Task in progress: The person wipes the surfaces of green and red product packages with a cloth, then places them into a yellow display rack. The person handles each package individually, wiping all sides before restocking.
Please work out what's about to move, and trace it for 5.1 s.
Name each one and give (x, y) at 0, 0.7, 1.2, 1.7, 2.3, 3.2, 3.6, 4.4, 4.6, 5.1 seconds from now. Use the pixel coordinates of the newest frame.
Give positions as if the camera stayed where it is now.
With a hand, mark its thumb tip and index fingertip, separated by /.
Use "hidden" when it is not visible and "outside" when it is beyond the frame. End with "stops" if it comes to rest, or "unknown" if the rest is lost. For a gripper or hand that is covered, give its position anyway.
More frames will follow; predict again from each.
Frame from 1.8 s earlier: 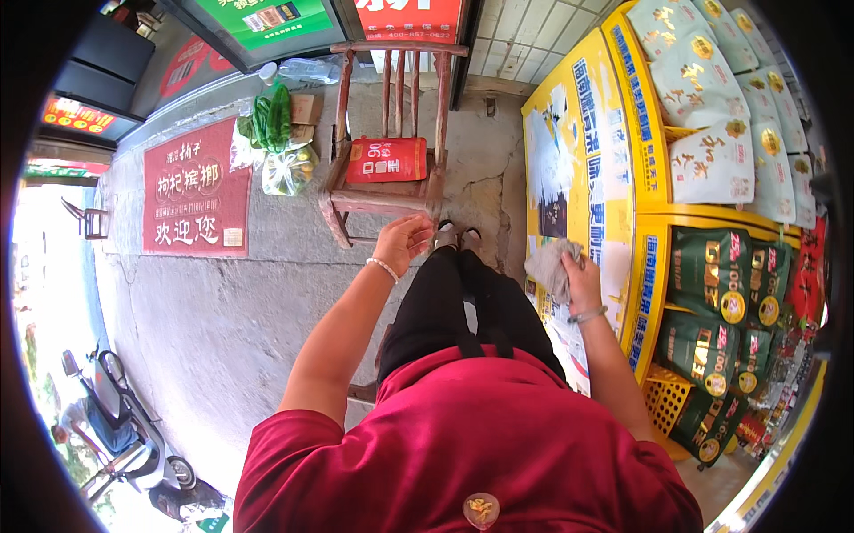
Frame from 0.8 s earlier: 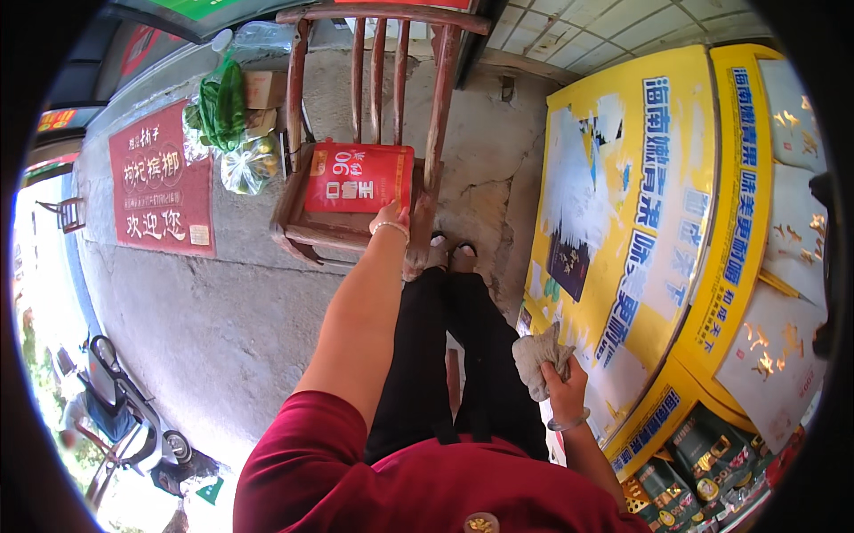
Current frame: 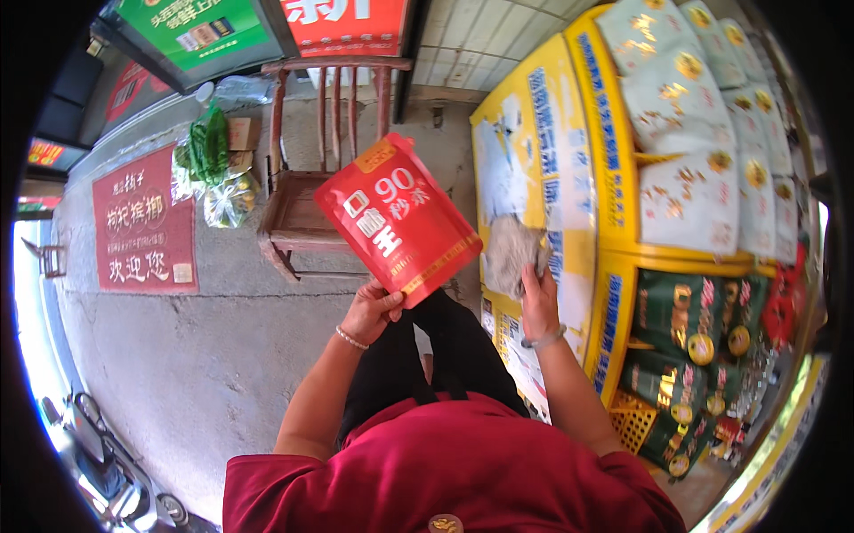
red snack pouch: (398, 220) (441, 334) (440, 342) (463, 382) (493, 414) (476, 398) (502, 423) (425, 343) (412, 340) (425, 374)
gray wiping cloth: (512, 255) (535, 359) (572, 401) (546, 401) (549, 364) (450, 479) (446, 352) (423, 456) (412, 473) (419, 416)
left hand: (399, 291)/(399, 284) (422, 410)/(431, 394) (385, 381)/(422, 345) (411, 411)/(441, 375) (443, 425)/(473, 391) (407, 398)/(461, 383) (437, 409)/(484, 393) (345, 364)/(416, 348) (328, 368)/(404, 351) (348, 399)/(409, 372)
right hand: (523, 269)/(520, 251) (526, 375)/(551, 327) (573, 413)/(599, 368) (551, 396)/(585, 393) (578, 363)/(601, 351) (478, 472)/(454, 492) (466, 362)/(469, 354) (426, 468)/(428, 469) (437, 480)/(430, 488) (446, 415)/(456, 416)

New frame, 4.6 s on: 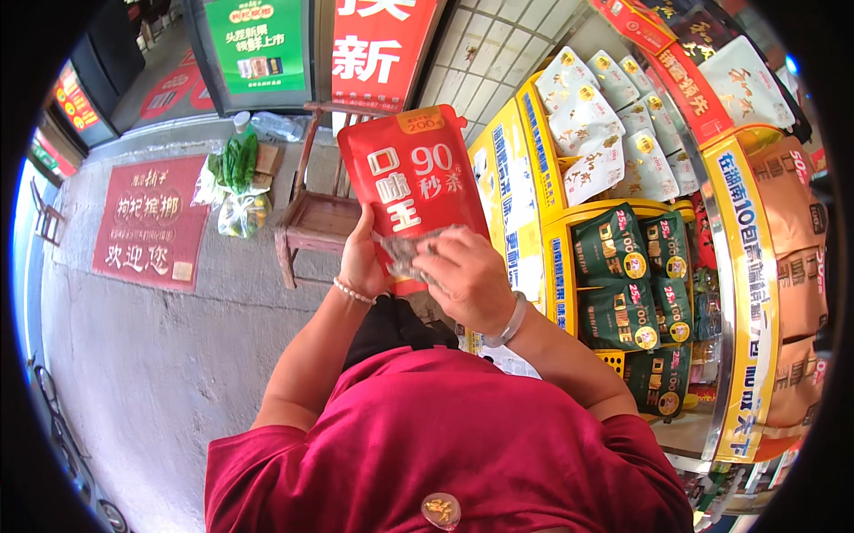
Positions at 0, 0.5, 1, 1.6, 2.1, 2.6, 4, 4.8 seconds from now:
red snack pouch: (415, 193) (421, 213) (419, 225) (387, 200) (380, 175) (355, 185) (375, 194) (391, 220)
gray wiping cloth: (411, 253) (423, 178) (438, 158) (437, 245) (378, 257) (428, 209) hidden (410, 197)
left hand: (364, 203)/(410, 199) (372, 220)/(411, 214) (367, 221)/(406, 220) (333, 207)/(367, 197) (327, 193)/(364, 180) (306, 199)/(340, 186) (382, 212)/(389, 193) (383, 253)/(400, 236)
right hand: (427, 280)/(423, 268) (436, 190)/(442, 168) (448, 177)/(445, 157) (447, 260)/(444, 241) (400, 270)/(387, 249) (446, 225)/(444, 203) (420, 272)/(423, 224) (413, 240)/(409, 202)

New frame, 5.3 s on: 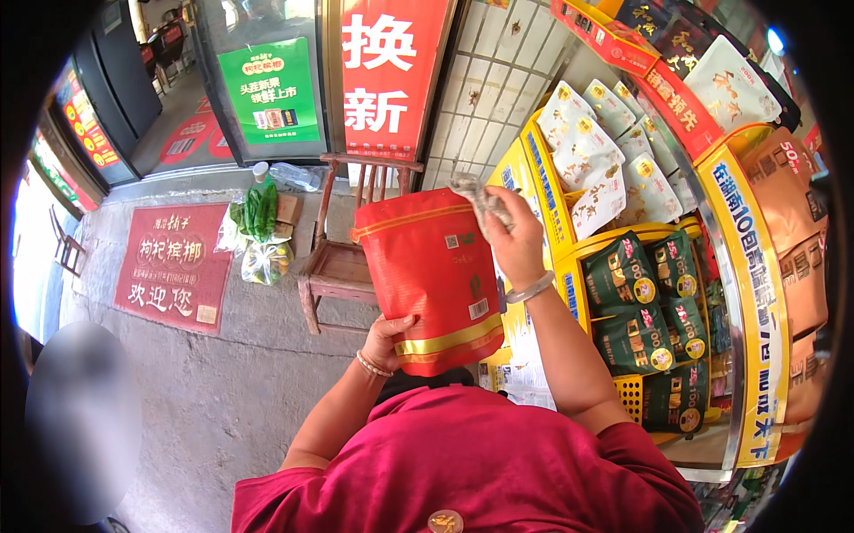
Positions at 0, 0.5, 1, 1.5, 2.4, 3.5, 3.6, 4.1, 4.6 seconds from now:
red snack pouch: (430, 280) (440, 289) (446, 285) (442, 287) (410, 269) (378, 260) (374, 257) stops
gray wiping cloth: (480, 199) (440, 206) (424, 256) (418, 266) (417, 257) (459, 284) (460, 277) (446, 273) (459, 266)
left hand: (411, 319)/(423, 298) (429, 322)/(439, 303) (436, 317)/(448, 302) (387, 282)/(438, 277) (374, 274)/(405, 268) (333, 266)/(361, 256) (333, 263)/(361, 252) (331, 261)/(354, 248) (335, 269)/(355, 254)
right hand: (491, 212)/(492, 188) (450, 228)/(442, 206) (431, 285)/(416, 263) (428, 294)/(416, 281) (438, 285)/(421, 265) (467, 294)/(455, 279) (465, 291)/(455, 272) (460, 284)/(448, 268) (464, 277)/(457, 256)

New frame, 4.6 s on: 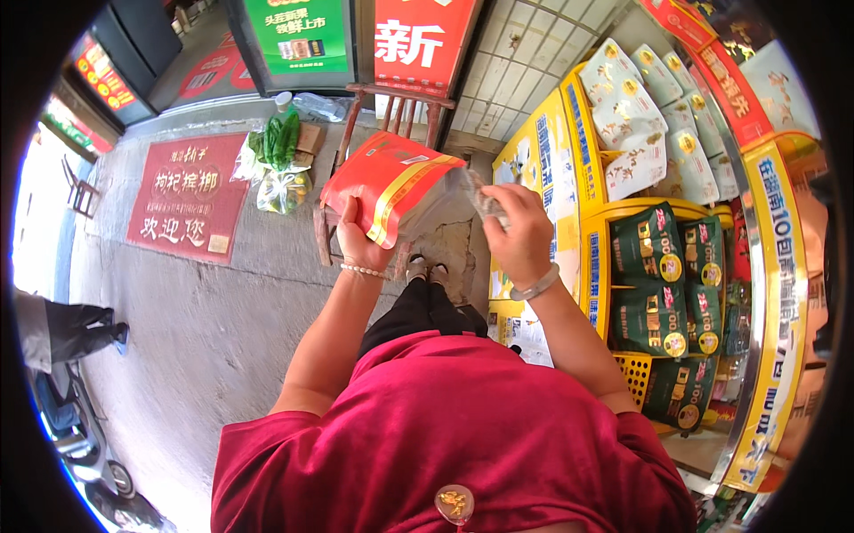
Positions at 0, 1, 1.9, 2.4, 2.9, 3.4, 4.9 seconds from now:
red snack pouch: (390, 187) (396, 190) (387, 166) (420, 203) (433, 217) (441, 218) (495, 187)
gray wiping cloth: (486, 203) (462, 211) (401, 215) (433, 182) (454, 221) (455, 230) (424, 217)
left hand: (351, 195)/(373, 181) (357, 196)/(379, 183) (362, 187)/(387, 177) (398, 208)/(426, 203) (394, 219)/(422, 218) (408, 217)/(416, 212) (435, 230)/(416, 198)
right hand: (490, 215)/(485, 191) (472, 219)/(467, 197) (418, 245)/(405, 212) (443, 201)/(441, 170) (485, 215)/(471, 206) (484, 234)/(460, 232) (524, 223)/(513, 207)

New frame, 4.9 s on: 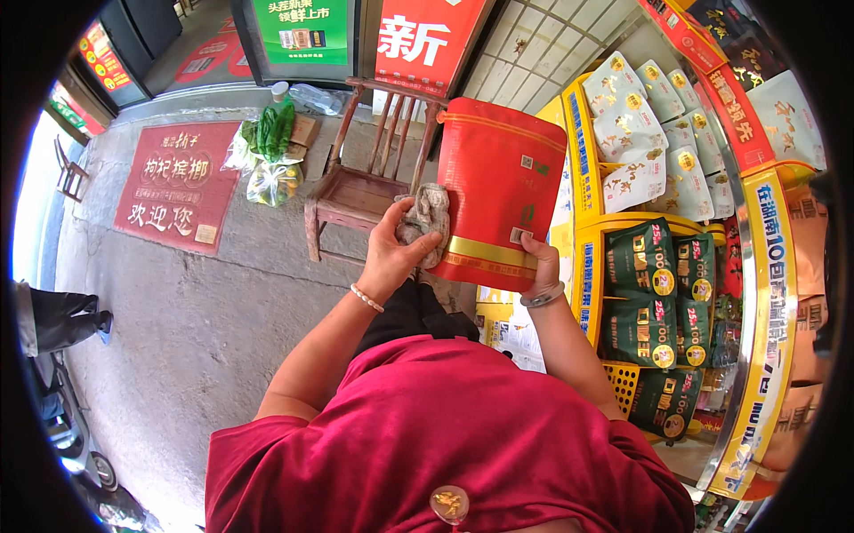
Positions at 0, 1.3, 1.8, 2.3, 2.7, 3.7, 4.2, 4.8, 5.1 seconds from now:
red snack pouch: (498, 195) (442, 220) (469, 230) (465, 235) (486, 217) (521, 163) (527, 156) (467, 218) (458, 234)
gray wiping cloth: (426, 221) hidden (402, 214) (380, 187) (418, 212) (427, 220) (463, 268) (427, 166) (451, 185)
left hand: (436, 236)/(418, 201) (414, 220)/(419, 206) (413, 217)/(422, 204) (366, 174)/(378, 165) (432, 208)/(433, 193) (424, 214)/(433, 206) (470, 267)/(470, 252) (424, 176)/(420, 130) (447, 199)/(465, 148)
right hand: (525, 233)/(514, 215) (508, 225)/(535, 190) (498, 252)/(491, 231) (492, 249)/(489, 231) (516, 222)/(507, 210) (529, 190)/(531, 181) (526, 185)/(532, 174) (481, 240)/(475, 231) (480, 251)/(473, 241)

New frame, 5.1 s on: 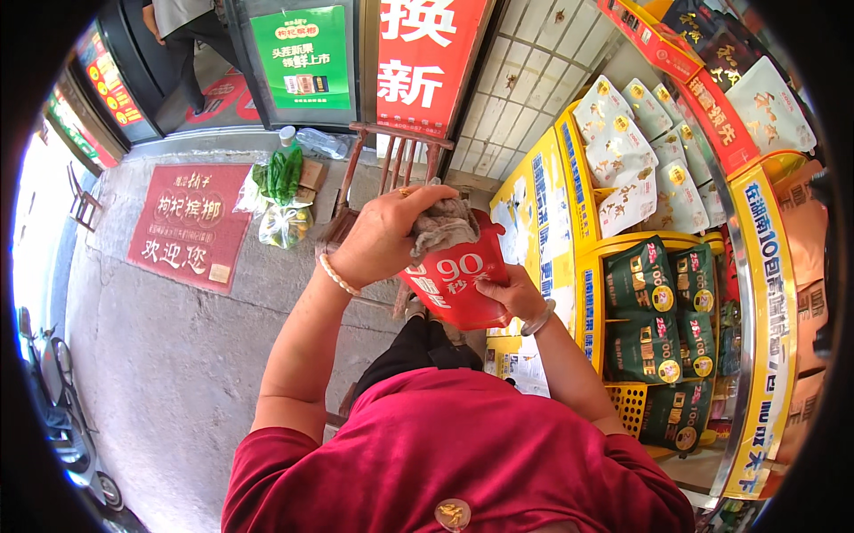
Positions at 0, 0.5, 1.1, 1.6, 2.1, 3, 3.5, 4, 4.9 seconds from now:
red snack pouch: (456, 270) (456, 274) (461, 261) (468, 271) (470, 238) (480, 208) (463, 212) (409, 285) (410, 282)
gray wiping cloth: (442, 227) (314, 174) (390, 231) (310, 201) (396, 259) (412, 291) (385, 285) (301, 275) (305, 238)
left hand: (439, 239)/(452, 191) (285, 170)/(288, 156) (391, 228)/(385, 211) (313, 205)/(305, 192) (413, 263)/(406, 234) (423, 273)/(429, 261) (396, 267)/(405, 251) (320, 287)/(333, 255) (295, 223)/(320, 216)
right hand: (477, 285)/(470, 276) (481, 286)/(475, 274) (485, 271)/(478, 260) (496, 275)/(488, 266) (497, 243)/(489, 235) (482, 241)/(478, 223) (452, 280)/(451, 248) (503, 216)/(477, 211) (449, 277)/(428, 263)

